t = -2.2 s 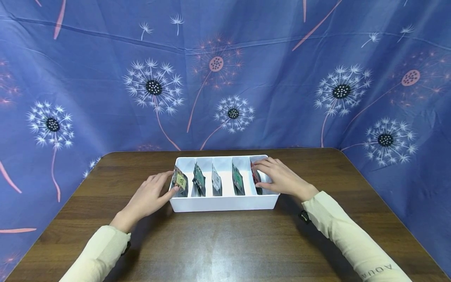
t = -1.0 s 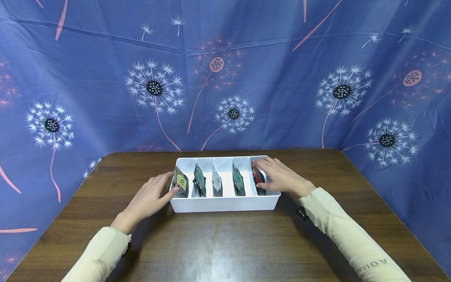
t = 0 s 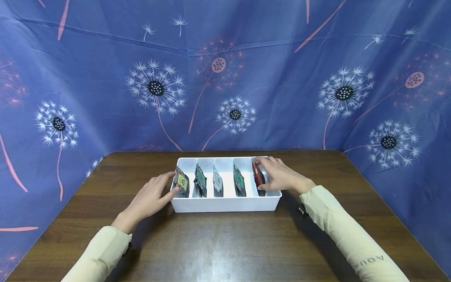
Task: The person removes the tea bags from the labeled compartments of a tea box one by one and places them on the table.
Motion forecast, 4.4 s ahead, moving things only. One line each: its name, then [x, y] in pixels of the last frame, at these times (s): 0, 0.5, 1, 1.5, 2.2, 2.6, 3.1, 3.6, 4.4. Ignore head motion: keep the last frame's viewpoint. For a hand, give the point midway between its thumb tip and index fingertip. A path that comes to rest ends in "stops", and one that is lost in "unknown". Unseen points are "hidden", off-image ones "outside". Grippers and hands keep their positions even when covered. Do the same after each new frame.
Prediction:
red and black tea bag: [259, 178] [263, 176] [264, 169] [270, 154] [293, 147] [297, 154] [293, 163] stops
right hand: [260, 175] [262, 176] [265, 167] [271, 153] [296, 143] [301, 151] [298, 160] stops

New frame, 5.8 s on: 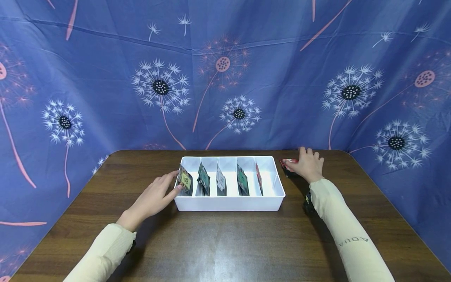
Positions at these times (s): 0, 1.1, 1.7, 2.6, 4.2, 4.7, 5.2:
right hand: [299, 157] [285, 158] [271, 170] [264, 176] [265, 180] [267, 182] [270, 181]

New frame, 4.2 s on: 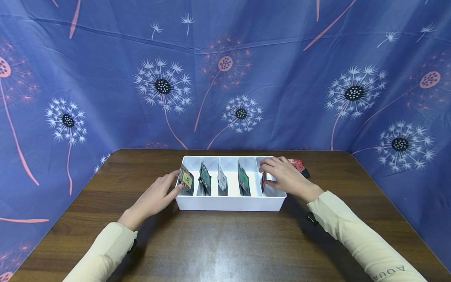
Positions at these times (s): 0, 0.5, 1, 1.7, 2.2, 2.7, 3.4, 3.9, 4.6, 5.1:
red and black tea bag: [264, 180] [264, 180] [265, 179] [267, 173] [273, 163] [286, 158] [306, 165] [318, 171] [323, 169] [323, 166]
right hand: [267, 180] [269, 182] [271, 182] [275, 173] [283, 163] [296, 157] [314, 167] [328, 171] [332, 168] [331, 165]

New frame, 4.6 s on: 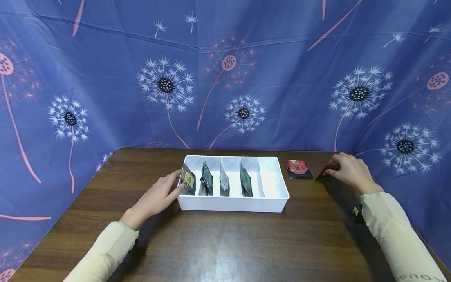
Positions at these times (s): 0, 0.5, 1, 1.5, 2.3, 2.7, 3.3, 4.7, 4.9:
right hand: [335, 169] [335, 167] [334, 163] [330, 160] [328, 162] [329, 164] [329, 163] [293, 166] [287, 166]

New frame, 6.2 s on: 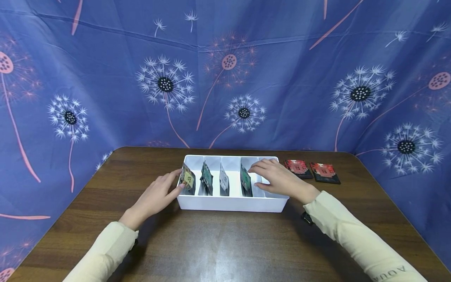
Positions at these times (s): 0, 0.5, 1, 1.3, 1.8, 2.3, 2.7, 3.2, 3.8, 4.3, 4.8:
right hand: [256, 180] [251, 183] [250, 184] [250, 185] [250, 186] [249, 187] [247, 186] [246, 183] [247, 181] stops

